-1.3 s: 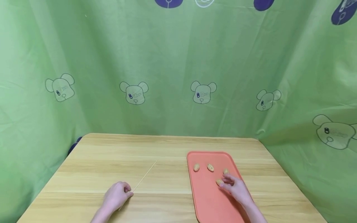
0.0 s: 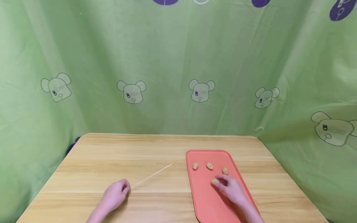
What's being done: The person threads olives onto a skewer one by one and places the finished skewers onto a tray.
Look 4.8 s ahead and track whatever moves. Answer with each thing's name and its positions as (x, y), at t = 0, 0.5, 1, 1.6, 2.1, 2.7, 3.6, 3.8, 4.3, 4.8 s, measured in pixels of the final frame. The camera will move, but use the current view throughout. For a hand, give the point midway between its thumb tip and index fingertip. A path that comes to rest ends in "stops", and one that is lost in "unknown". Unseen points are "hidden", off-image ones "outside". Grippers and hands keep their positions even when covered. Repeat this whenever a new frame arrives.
thin wooden skewer: (146, 180) (151, 178) (157, 180) (161, 183) (161, 184) (161, 185) (162, 186) (163, 185) stops
tan oval olive: (215, 181) (208, 177) (202, 176) (197, 179) (195, 181) (196, 183) (196, 184) (195, 184) stops
left hand: (140, 187) (143, 184) (148, 184) (150, 184) (150, 185) (150, 186) (153, 186) stops
right hand: (222, 179) (216, 175) (211, 175) (205, 178) (203, 179) stops

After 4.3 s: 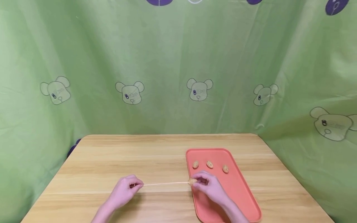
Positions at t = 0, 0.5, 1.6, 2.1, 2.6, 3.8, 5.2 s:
thin wooden skewer: (162, 183) (164, 183) (166, 182) (167, 182) (168, 181) (168, 179) (170, 181)

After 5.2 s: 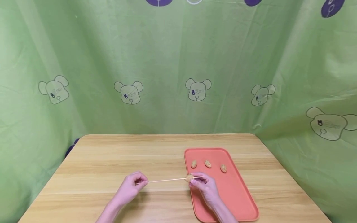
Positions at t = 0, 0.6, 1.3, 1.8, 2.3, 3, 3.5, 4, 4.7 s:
thin wooden skewer: (169, 180) (171, 179) (173, 179) (175, 179) (176, 178) (177, 177) (178, 178) (180, 178) (183, 178)
tan oval olive: (189, 178) (189, 179) (187, 178) (187, 178) (186, 178) (182, 177) (180, 178) (179, 179) (177, 180)
left hand: (157, 182) (159, 181) (161, 180) (162, 180) (164, 179) (164, 179) (165, 179) (167, 180) (169, 180)
right hand: (199, 177) (198, 177) (197, 176) (196, 176) (195, 176) (192, 175) (191, 176) (189, 177) (187, 178)

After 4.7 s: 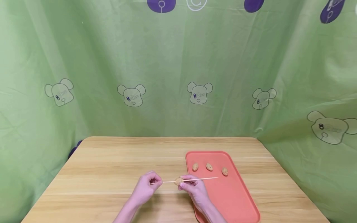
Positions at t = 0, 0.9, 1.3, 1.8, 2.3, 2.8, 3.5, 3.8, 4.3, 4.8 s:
thin wooden skewer: (184, 180) (185, 181) (185, 181) (186, 181) (185, 181) (180, 176) (177, 176) (176, 177) stops
tan oval olive: (178, 181) (176, 182) (175, 183) (176, 183) (174, 183) (171, 179) (168, 179) (166, 180) stops
left hand: (171, 182) (172, 183) (172, 183) (174, 182) (173, 183) (170, 179) (166, 180) (164, 181) stops
right hand: (188, 180) (186, 180) (185, 181) (187, 181) (185, 181) (200, 178) (233, 168) (237, 166) (234, 167) (233, 168)

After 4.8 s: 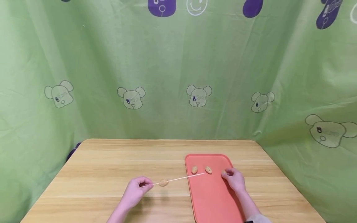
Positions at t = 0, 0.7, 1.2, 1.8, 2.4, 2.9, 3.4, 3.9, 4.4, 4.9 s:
thin wooden skewer: (173, 180) (173, 180) (172, 180) (172, 181) (170, 181) (168, 182) (166, 185) stops
tan oval olive: (163, 183) (164, 183) (164, 183) (163, 184) (161, 183) (159, 185) (157, 188) stops
tan oval olive: (224, 174) (225, 173) (220, 173) (211, 176) (205, 177) (204, 178) (203, 180) (201, 181) (199, 181) (198, 181)
left hand: (162, 184) (164, 184) (162, 185) (162, 184) (159, 185) (158, 186) stops
right hand: (232, 171) (233, 170) (230, 171) (218, 174) (213, 176) (211, 176) (211, 179) (208, 180) stops

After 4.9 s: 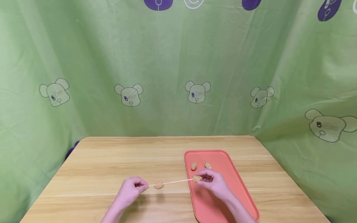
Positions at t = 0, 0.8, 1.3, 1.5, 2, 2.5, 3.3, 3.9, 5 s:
tan oval olive: (197, 179) (195, 178) (194, 175) (194, 174) (191, 177) (188, 177) (184, 179) (182, 180) (178, 181)
right hand: (206, 178) (204, 175) (205, 174) (205, 174) (202, 175) (200, 176) (196, 178) (194, 179) (190, 180)

